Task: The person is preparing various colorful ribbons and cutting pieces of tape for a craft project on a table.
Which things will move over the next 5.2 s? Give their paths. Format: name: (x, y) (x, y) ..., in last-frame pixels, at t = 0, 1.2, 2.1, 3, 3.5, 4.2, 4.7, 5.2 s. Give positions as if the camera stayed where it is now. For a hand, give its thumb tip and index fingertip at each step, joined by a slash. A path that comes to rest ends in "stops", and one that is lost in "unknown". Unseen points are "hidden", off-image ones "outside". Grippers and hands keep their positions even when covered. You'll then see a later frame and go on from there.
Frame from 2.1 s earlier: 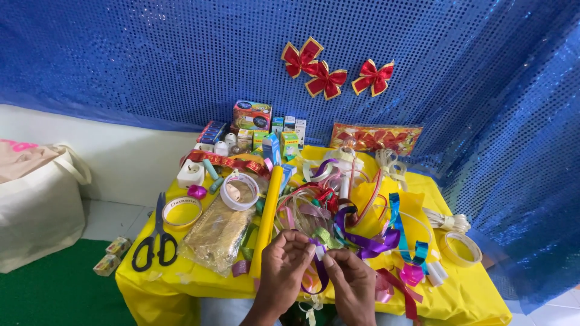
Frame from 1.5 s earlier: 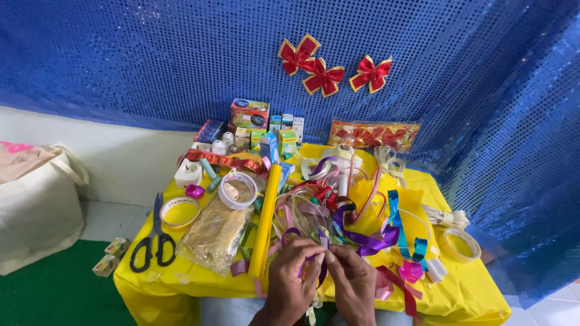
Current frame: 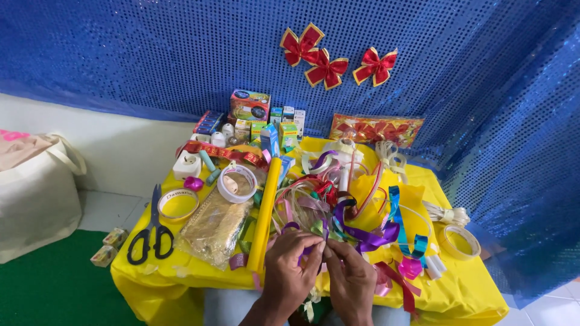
purple satin ribbon: (324, 237) (327, 267) (328, 267) (320, 259) (320, 273) (322, 247) (323, 249) (327, 268)
left hand: (323, 246)/(322, 240) (322, 249)/(322, 242) (316, 243)/(318, 238) (310, 241)/(311, 246) (317, 247)/(321, 253) (321, 251)/(322, 253) (321, 252)/(322, 250) (327, 256)/(327, 245)
right hand: (325, 253)/(324, 244) (331, 253)/(331, 244) (331, 254)/(330, 248) (330, 252)/(332, 252) (323, 255)/(321, 248) (329, 254)/(326, 250) stops

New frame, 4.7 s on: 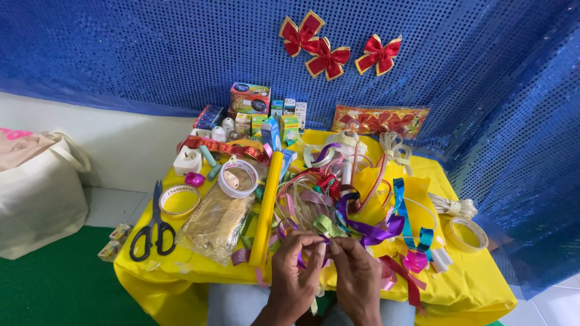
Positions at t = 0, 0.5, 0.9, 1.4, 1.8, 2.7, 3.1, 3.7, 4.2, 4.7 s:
purple satin ribbon: (325, 243) (330, 261) (327, 260) (325, 261) (325, 263) (321, 244) (318, 244) stops
left hand: (323, 246)/(324, 244) (329, 250)/(329, 239) (322, 244)/(326, 247) (321, 243)/(324, 245) (321, 244)/(325, 244) (316, 193)/(319, 192) (317, 199)/(318, 195) (313, 197)/(317, 197) stops
right hand: (331, 247)/(327, 246) (332, 248)/(329, 244) (330, 247)/(327, 244) (329, 246)/(326, 247) (328, 247)/(325, 245) (322, 195)/(318, 192) (319, 200)/(316, 195) stops

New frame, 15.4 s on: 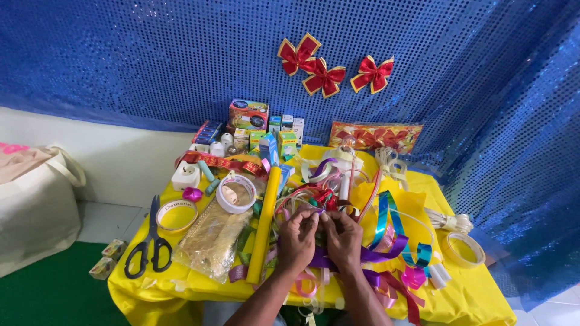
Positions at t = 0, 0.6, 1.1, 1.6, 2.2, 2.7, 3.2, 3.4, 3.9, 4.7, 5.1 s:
left hand: (317, 216)/(321, 216) (317, 216)/(321, 215) (313, 212)/(320, 211) (317, 214)/(323, 210) (320, 214)/(324, 212) (320, 213)/(323, 210) (315, 214)/(320, 214) (313, 214)/(318, 216) (312, 215)/(318, 216) (313, 216)/(315, 215) (305, 212)/(307, 213)

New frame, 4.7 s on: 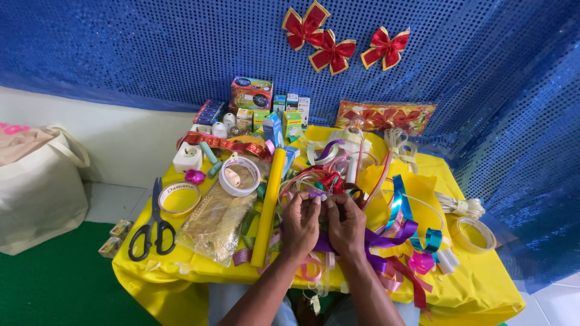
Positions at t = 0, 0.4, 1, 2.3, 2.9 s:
left hand: (318, 200)/(320, 199) (310, 196)/(313, 197) (303, 191)/(306, 195) (293, 176)/(296, 172) (280, 171)/(270, 153)
right hand: (330, 203)/(326, 204) (338, 200)/(333, 200) (359, 178)/(368, 159) (341, 203)/(338, 204) (342, 210)/(340, 210)

